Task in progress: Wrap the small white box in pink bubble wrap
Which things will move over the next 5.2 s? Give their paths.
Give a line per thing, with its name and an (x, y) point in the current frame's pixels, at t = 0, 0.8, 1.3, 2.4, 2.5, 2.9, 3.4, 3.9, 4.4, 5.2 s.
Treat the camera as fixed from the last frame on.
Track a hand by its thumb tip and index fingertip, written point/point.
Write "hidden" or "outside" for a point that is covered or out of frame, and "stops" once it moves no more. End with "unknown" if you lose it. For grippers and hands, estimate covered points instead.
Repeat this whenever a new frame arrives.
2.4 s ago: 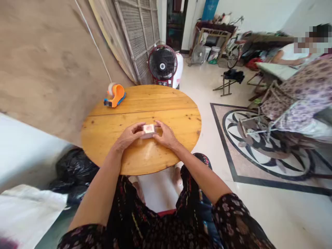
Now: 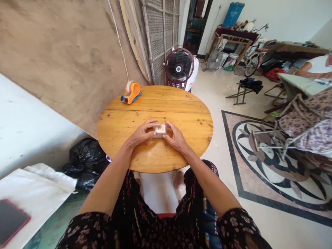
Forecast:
left hand: (156, 133)/(161, 126) (157, 135)/(158, 120) (155, 135)/(157, 119) (152, 135)/(157, 121) (151, 135)/(157, 121) (147, 127)/(149, 120) (145, 126)/(148, 121) (144, 124)/(148, 120) (144, 124)/(147, 120) (149, 127)/(152, 126)
right hand: (164, 136)/(165, 122) (163, 137)/(165, 122) (165, 137)/(166, 121) (172, 131)/(168, 123) (172, 131)/(168, 123) (174, 131)/(172, 124) (174, 132)/(170, 125) stops

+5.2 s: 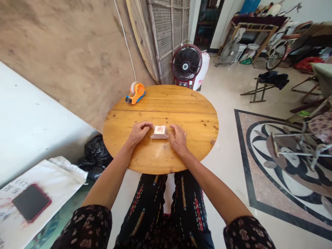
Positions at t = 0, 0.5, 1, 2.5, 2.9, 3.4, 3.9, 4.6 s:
pink bubble wrap sheet: (159, 136) (159, 136) (159, 134) (159, 134) (159, 134) (160, 131) (161, 127) (163, 126)
left hand: (149, 127)/(152, 126) (150, 125)/(152, 125) (153, 127)/(156, 124) (154, 128)/(158, 124) (155, 128)/(158, 124) (159, 132)/(159, 124) (159, 134)/(158, 116) (160, 134)/(158, 118)
right hand: (172, 133)/(169, 127) (172, 131)/(169, 126) (160, 113)/(161, 113) (159, 125)/(159, 127) (160, 125)/(158, 127) (160, 121)/(160, 123) (163, 114)/(164, 117) (169, 108)/(170, 112)

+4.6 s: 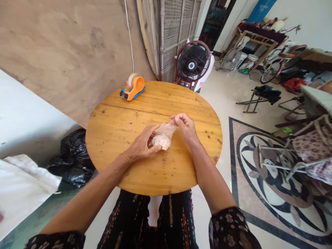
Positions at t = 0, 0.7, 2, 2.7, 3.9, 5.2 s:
small white box: (160, 142) (159, 151) (159, 150) (162, 145) stops
left hand: (161, 146)/(160, 126) (160, 150)/(159, 142) (158, 142)/(160, 143) (159, 127)/(155, 114) (154, 115)/(150, 116) (145, 127)/(146, 129)
right hand: (176, 117)/(175, 121) (181, 113)/(181, 117) (171, 103)/(170, 106) (161, 132)/(170, 126) (177, 118)/(180, 124) (181, 118)/(182, 123)

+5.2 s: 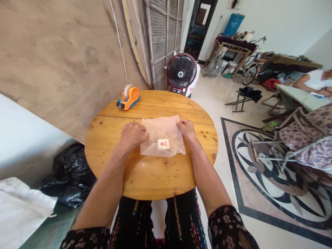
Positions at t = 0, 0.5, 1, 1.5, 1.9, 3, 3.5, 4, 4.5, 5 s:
small white box: (163, 145) (163, 145) (164, 146) (164, 147) (166, 146) (199, 146) stops
pink bubble wrap sheet: (163, 136) (164, 139) (165, 142) (162, 149) (161, 151) (160, 144) (162, 149) (160, 151) stops
left hand: (145, 134)/(146, 135) (159, 142)/(164, 134) (162, 157)/(168, 128) (165, 160)/(169, 132) (164, 160)/(163, 131) (163, 159)/(162, 130) (162, 159)/(161, 134) stops
right hand: (178, 122)/(179, 126) (179, 122)/(179, 126) (181, 121)/(181, 121) (171, 144)/(169, 143) (169, 151)/(165, 139) (170, 136)/(164, 129) (171, 153)/(169, 143) (183, 156)/(178, 151) (180, 162)/(175, 161) (198, 152)/(197, 135)

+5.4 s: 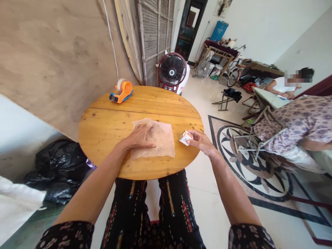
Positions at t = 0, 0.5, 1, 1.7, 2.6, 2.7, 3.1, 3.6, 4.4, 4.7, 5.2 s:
small white box: (186, 138) (162, 148) (158, 130) (153, 132) stops
pink bubble wrap sheet: (154, 139) (154, 139) (154, 139) (154, 139) (154, 139) (154, 139) (154, 139) (150, 140) (152, 131) (151, 131) (151, 127)
left hand: (154, 146)/(153, 126) (154, 145)/(154, 125) (154, 146)/(154, 124) (153, 146)/(155, 125) (152, 139)/(157, 127) (152, 138)/(157, 126) (151, 137)/(155, 130) stops
right hand: (186, 142)/(185, 132) (164, 148)/(158, 143) (159, 134)/(156, 124) (152, 137)/(149, 126) (152, 138)/(149, 126) unknown

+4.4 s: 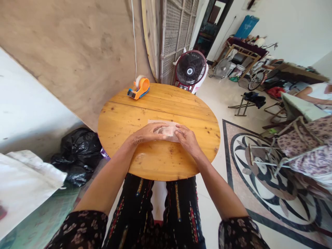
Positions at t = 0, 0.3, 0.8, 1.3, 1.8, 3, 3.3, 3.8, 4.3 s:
left hand: (166, 136)/(169, 127) (165, 137)/(169, 126) (167, 136)/(169, 119) (166, 129)/(169, 128) (165, 128)/(166, 129) (165, 127)/(166, 129) (165, 127)/(166, 129) (165, 127)/(166, 129) (156, 131)/(152, 133)
right hand: (175, 132)/(173, 136) (176, 131)/(172, 134) (175, 130)/(171, 128) (175, 128)/(171, 132) (174, 128)/(169, 130) (167, 129)/(168, 128) (168, 129)/(166, 124) (167, 130)/(165, 130) (167, 131)/(166, 130)

